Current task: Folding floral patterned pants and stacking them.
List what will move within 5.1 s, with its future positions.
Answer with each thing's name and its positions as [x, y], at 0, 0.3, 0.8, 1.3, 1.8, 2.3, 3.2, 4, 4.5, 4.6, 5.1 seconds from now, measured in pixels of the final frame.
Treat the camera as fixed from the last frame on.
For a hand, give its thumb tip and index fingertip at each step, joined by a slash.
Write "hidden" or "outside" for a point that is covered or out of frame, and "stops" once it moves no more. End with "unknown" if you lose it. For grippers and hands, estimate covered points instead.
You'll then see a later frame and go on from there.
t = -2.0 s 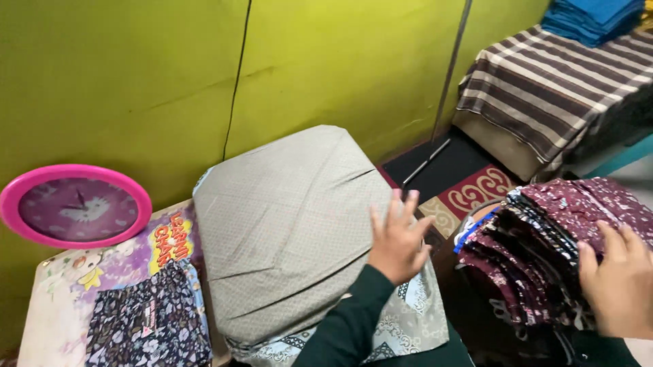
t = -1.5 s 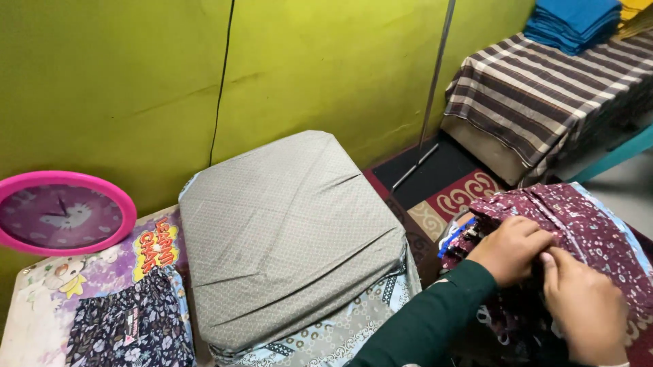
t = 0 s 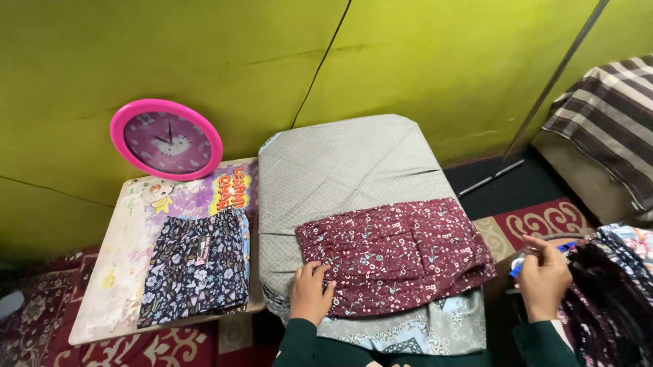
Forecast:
maroon floral pants: [393, 257] [387, 261] [383, 259] [380, 262] [371, 262] [349, 148] [347, 228] stops
left hand: [333, 281]/[327, 267] [331, 274]/[327, 258] [331, 272]/[329, 268] [298, 281]/[295, 275] [287, 277]/[284, 268] [282, 209]/[289, 200] [329, 274]/[330, 248] [361, 270]/[339, 234] [359, 273]/[339, 236] [360, 272]/[339, 235] [371, 295]/[376, 281]
right hand: [535, 258]/[526, 239] [459, 255]/[447, 243] [452, 244]/[448, 240] [435, 248]/[437, 247] [429, 242]/[428, 239] [450, 132]/[453, 133] [404, 251]/[403, 228] [396, 246]/[421, 218] [373, 230]/[387, 202] [388, 221]/[400, 197] [408, 208]/[409, 195]

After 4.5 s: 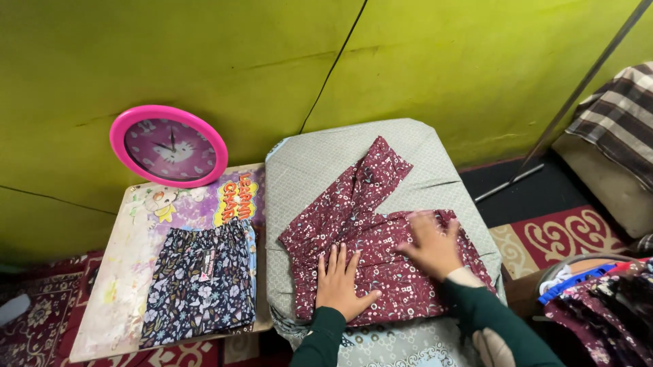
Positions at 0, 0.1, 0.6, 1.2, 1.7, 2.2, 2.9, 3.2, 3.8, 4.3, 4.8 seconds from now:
maroon floral pants: [362, 240] [362, 240] [367, 237] [368, 278] [369, 274] [365, 281] [364, 280] [363, 280] [366, 279] [372, 277] [372, 273]
left hand: [381, 291]/[358, 249] [382, 291]/[358, 249] [393, 317]/[400, 302] [343, 361]/[353, 355] [366, 271]/[350, 241] [350, 274]/[325, 241] [348, 272]/[325, 242] [348, 272]/[325, 243] [349, 271]/[327, 242] [350, 273]/[327, 243] [349, 277]/[323, 238]
right hand: [396, 244]/[410, 212] [412, 235]/[424, 208] [432, 219]/[433, 204] [469, 258]/[463, 258] [437, 202]/[443, 206] [421, 191]/[424, 195] [403, 214]/[407, 210] [402, 205]/[411, 206] [396, 221]/[405, 219] [454, 227]/[479, 237] [353, 266]/[346, 232]

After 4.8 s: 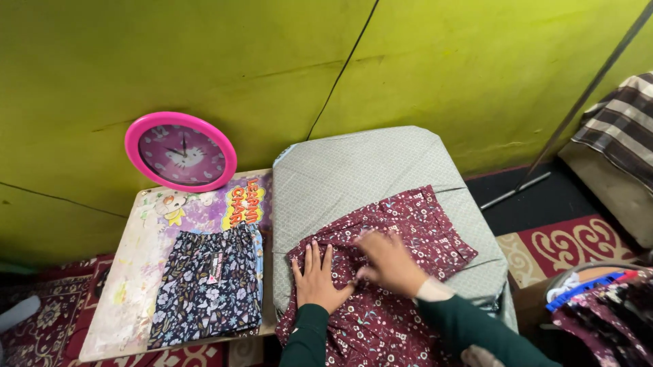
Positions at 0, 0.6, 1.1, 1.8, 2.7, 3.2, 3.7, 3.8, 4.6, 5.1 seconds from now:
maroon floral pants: [377, 280] [377, 280] [377, 280] [389, 315] outside [392, 154] [385, 236] [384, 247] [387, 245] [393, 247]
left hand: [354, 284]/[328, 245] [359, 283]/[331, 246] [358, 283]/[332, 248] [310, 279]/[305, 256] outside [276, 200]/[278, 186] [315, 301]/[323, 297] [322, 318]/[323, 318] [375, 283]/[357, 251] [377, 290]/[365, 259]
right hand: [357, 273]/[351, 239] [381, 249]/[391, 213] [401, 209]/[399, 190] [456, 344]/[451, 329] outside [463, 182]/[471, 163] [485, 277]/[479, 269] [498, 309]/[496, 303] [441, 258]/[459, 230] [421, 231]/[425, 213]

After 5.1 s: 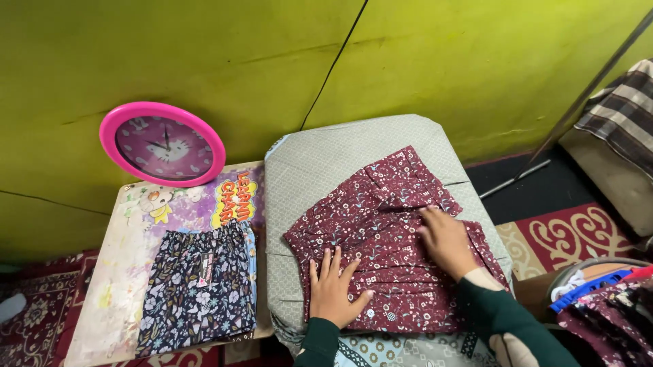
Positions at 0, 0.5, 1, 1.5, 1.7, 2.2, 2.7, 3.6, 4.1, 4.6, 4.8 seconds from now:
maroon floral pants: [388, 245] [398, 259] [392, 262] [392, 262] [392, 262] [398, 271] [400, 274] [374, 228] stops
left hand: [371, 290]/[358, 258] [359, 288]/[344, 294] [362, 269]/[340, 229] [366, 272]/[340, 230] [365, 273]/[339, 230] [322, 243]/[301, 215] [297, 239]/[301, 231] [309, 304]/[319, 301] [315, 308]/[320, 305] [381, 275]/[368, 244] [383, 286]/[366, 249]
right hand: [418, 228]/[422, 208] [451, 272]/[453, 257] [372, 247]/[378, 218] [381, 223]/[397, 193] [383, 215]/[391, 192] [450, 221]/[455, 211] [476, 239]/[472, 231] [497, 281]/[497, 262] [505, 285]/[510, 272] [388, 280]/[388, 245] [389, 287]/[395, 247]

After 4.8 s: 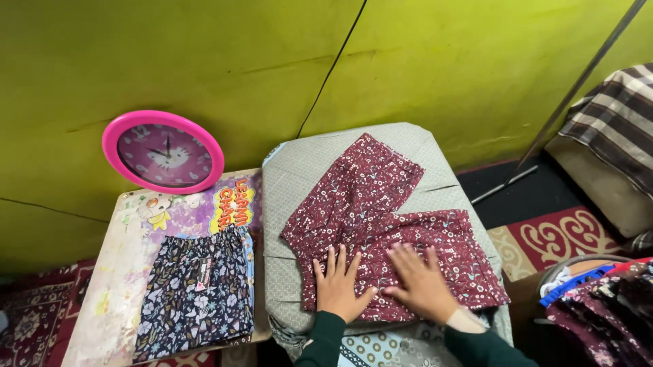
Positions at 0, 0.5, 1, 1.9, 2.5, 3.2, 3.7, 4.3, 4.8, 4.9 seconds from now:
maroon floral pants: [372, 231] [372, 231] [372, 231] [366, 250] [366, 276] [366, 276] [366, 280] [373, 314] [335, 325] [320, 325]
left hand: [376, 287]/[359, 251] [374, 288]/[356, 252] [376, 292]/[358, 254] [361, 306]/[367, 304] [357, 270]/[341, 241] [344, 282]/[324, 246] [327, 268]/[312, 248] [288, 286]/[283, 254] [264, 284]/[260, 272] [245, 279]/[243, 265]
right hand: [382, 288]/[387, 249] [370, 285]/[374, 243] [423, 232]/[430, 209] [428, 248]/[422, 245] [382, 270]/[382, 238] [352, 254]/[348, 222] [402, 204]/[397, 200] [416, 332]/[424, 324] outside/[390, 351] outside/[377, 348]

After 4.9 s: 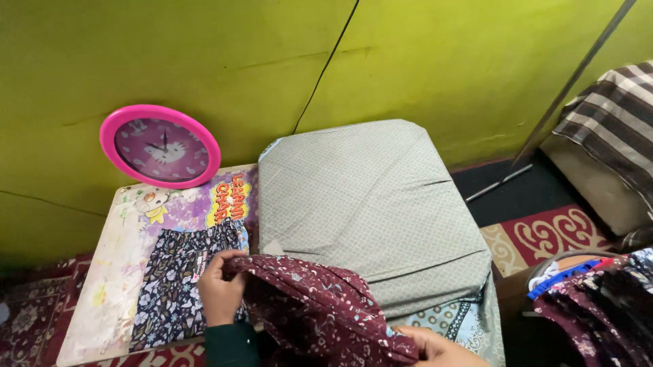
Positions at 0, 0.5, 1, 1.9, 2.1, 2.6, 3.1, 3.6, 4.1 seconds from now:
maroon floral pants: [316, 311] [360, 181] [358, 220] [355, 225] [355, 225] [355, 225] [355, 225] [351, 228] [363, 276]
left hand: [246, 268]/[243, 254] [243, 210]/[238, 224] [297, 294]/[304, 287] [372, 278]/[350, 247] [372, 277]/[350, 248] [374, 276]/[352, 247] [398, 307]/[386, 273] [391, 303]/[394, 292] [369, 364]/[376, 359]
right hand: outside/[371, 333] [449, 189]/[447, 193] [470, 270]/[465, 260] [414, 255]/[433, 226] [394, 256]/[417, 225] [385, 223]/[401, 198] [390, 227]/[402, 202] [394, 223]/[400, 206] [431, 261]/[429, 265]

